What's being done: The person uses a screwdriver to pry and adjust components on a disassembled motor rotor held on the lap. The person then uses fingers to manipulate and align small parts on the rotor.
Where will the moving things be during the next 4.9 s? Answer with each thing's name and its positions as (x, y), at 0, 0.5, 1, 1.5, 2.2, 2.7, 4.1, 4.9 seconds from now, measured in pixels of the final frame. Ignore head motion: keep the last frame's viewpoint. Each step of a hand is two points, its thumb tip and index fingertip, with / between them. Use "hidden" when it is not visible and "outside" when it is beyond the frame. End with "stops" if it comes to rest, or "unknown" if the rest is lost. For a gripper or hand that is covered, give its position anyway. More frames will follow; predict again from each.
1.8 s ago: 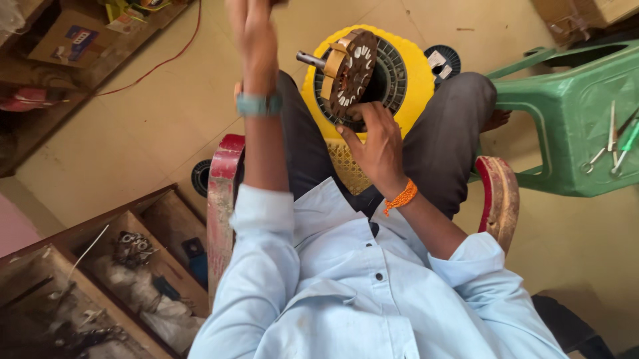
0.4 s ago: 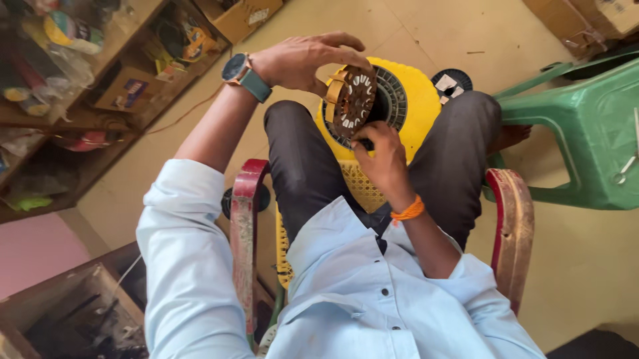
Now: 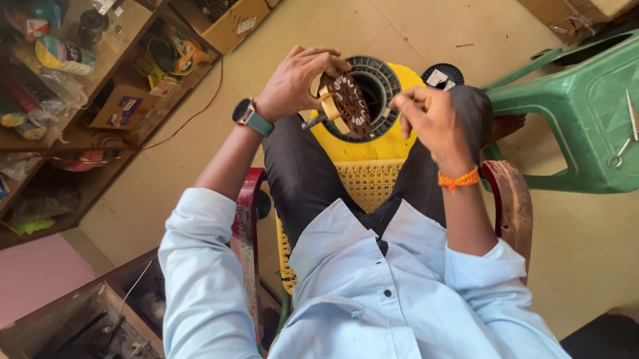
round slotted motor rotor with shaft: (344, 104) (346, 107) (356, 112) (349, 124) (353, 118) (351, 117) (363, 109) (353, 118)
black plastic wire spool: (360, 98) (344, 110) (338, 117) (346, 121) (346, 121) (346, 121) (353, 121) (350, 126)
left hand: (326, 108)/(334, 76) (347, 115)/(314, 106) (347, 123)/(336, 119) (336, 128)/(329, 96) (335, 110)/(345, 90) (313, 109)/(346, 90) (348, 63)/(366, 77) (335, 122)/(327, 95)
right hand: (398, 99)/(393, 108) (391, 84)/(392, 87) (353, 65)/(357, 61) (346, 96)/(353, 90) (385, 149)/(387, 141) (384, 139)/(384, 139) (410, 104)/(413, 105) (360, 63)/(361, 56)

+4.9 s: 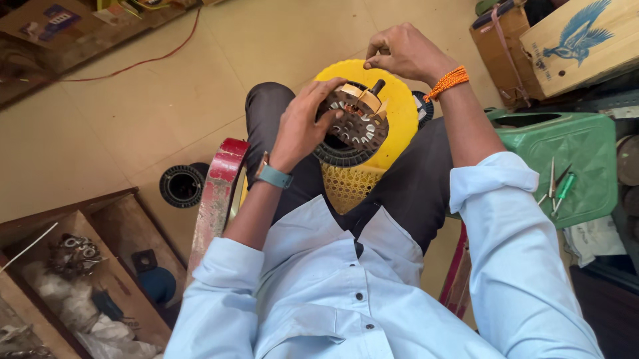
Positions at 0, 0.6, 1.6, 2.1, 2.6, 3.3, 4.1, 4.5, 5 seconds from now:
round slotted motor rotor with shaft: (354, 117) (370, 118) (366, 120) (371, 115) (373, 116) (378, 113) (377, 117) (370, 121) (367, 112)
black plastic wire spool: (348, 125) (363, 128) stops
left hand: (337, 116)/(337, 85) (318, 92)/(331, 92) (350, 90)/(362, 72) (378, 123)/(365, 95) (375, 125)/(363, 110) (377, 125)/(355, 87) (361, 101)/(363, 92) (352, 118)/(358, 95) (370, 121)/(357, 107)
right hand: (368, 65)/(371, 59) (341, 55)/(348, 40) (387, 166)/(388, 167) (433, 151)/(430, 149) (462, 103)/(456, 111) (362, 58)/(359, 53) (395, 129)/(398, 124) (381, 170)/(376, 171) (437, 120)/(433, 116)

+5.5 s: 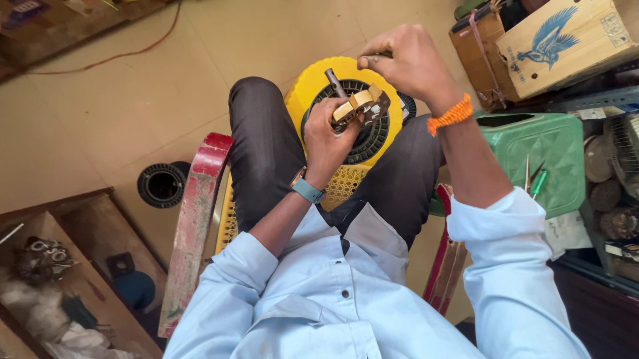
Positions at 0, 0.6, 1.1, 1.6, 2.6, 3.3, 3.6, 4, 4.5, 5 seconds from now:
round slotted motor rotor with shaft: (359, 107) (360, 106) (355, 113) (356, 114) (349, 116) (356, 111) stops
left hand: (361, 116)/(350, 103) (362, 126)/(353, 94) (338, 107)/(346, 99) (351, 88)/(354, 87) (354, 128)/(339, 106) (356, 120)/(346, 105) (361, 120)/(348, 105) (349, 120)/(340, 87) (338, 76)/(329, 60) (353, 96)/(357, 93)
right hand: (366, 62)/(364, 56) (361, 60)/(362, 54) (365, 111)/(371, 105) (370, 148)/(368, 151) (393, 166)/(392, 165) (394, 54)/(397, 49) (359, 51)/(358, 45) (350, 74)/(346, 68) (341, 63)/(342, 57) (379, 70)/(379, 65)

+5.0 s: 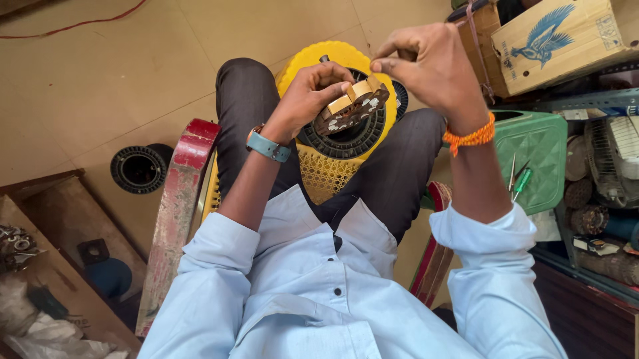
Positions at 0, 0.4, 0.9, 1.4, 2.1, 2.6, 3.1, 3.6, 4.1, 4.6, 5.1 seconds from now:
left hand: (349, 87)/(353, 84) (342, 90)/(344, 89) (342, 86)/(341, 92) (357, 114)/(342, 97) (363, 108)/(348, 97) (363, 108)/(347, 96) (362, 108)/(347, 97) (365, 111)/(348, 91) (359, 102)/(354, 77) (349, 107)/(352, 88) (341, 106)/(346, 85)
right hand: (379, 62)/(380, 56) (370, 96)/(380, 94) (361, 162)/(360, 165) (414, 135)/(413, 132) (361, 47)/(361, 38) (357, 73)/(351, 66) (373, 35)/(369, 31) (417, 67)/(417, 61) (422, 128)/(423, 126) (410, 132)/(413, 129) (406, 125)/(408, 120)

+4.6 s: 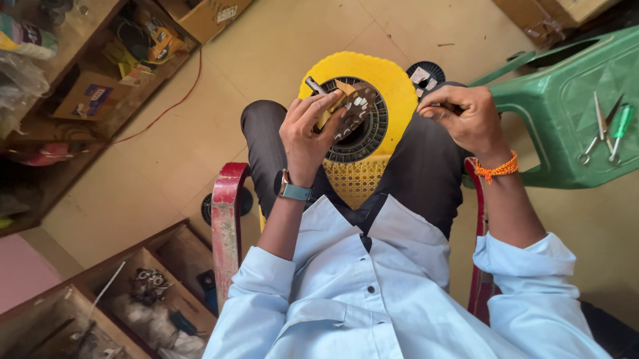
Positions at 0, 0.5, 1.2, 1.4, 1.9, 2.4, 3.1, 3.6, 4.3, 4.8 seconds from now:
round slotted motor rotor with shaft: (344, 111) (343, 113) (338, 113) (339, 115) (334, 104) (335, 101) (342, 107) stops
left hand: (342, 110)/(337, 92) (338, 111)/(332, 91) (323, 116)/(320, 91) (326, 120)/(323, 99) (332, 111)/(322, 91) (329, 96)/(320, 88) (350, 107)/(336, 100) (351, 108)/(334, 101) (353, 108)/(335, 99) (333, 105)/(339, 92)
right hand: (421, 112)/(424, 107) (416, 106)/(418, 100) (411, 104)/(412, 99) (410, 106)/(412, 100) (406, 101)/(407, 94) (408, 92)/(408, 87) (417, 86)/(420, 87) (328, 47)/(331, 41) (318, 46)/(322, 38) (325, 68)/(325, 64)

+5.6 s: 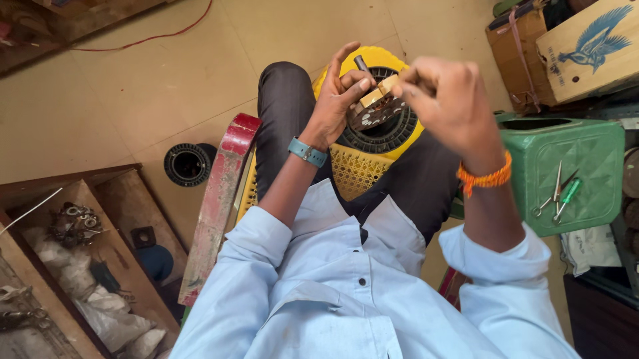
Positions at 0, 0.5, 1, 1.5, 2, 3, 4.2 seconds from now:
round slotted motor rotor with shaft: (378, 102) (385, 101) (390, 100) (390, 97) (391, 95) (385, 102) (386, 96)
left hand: (368, 81)/(358, 46) (373, 84)/(378, 72) (400, 110)/(386, 77) (393, 104)/(382, 91) (395, 105)/(384, 87) (372, 83)/(370, 52) (388, 103)/(377, 88)
right hand: (400, 86)/(409, 87) (399, 148)/(397, 153) (447, 134)/(442, 134) (425, 50)/(426, 40) (400, 56)/(395, 51) (394, 71)/(400, 66) (452, 113)/(447, 111)

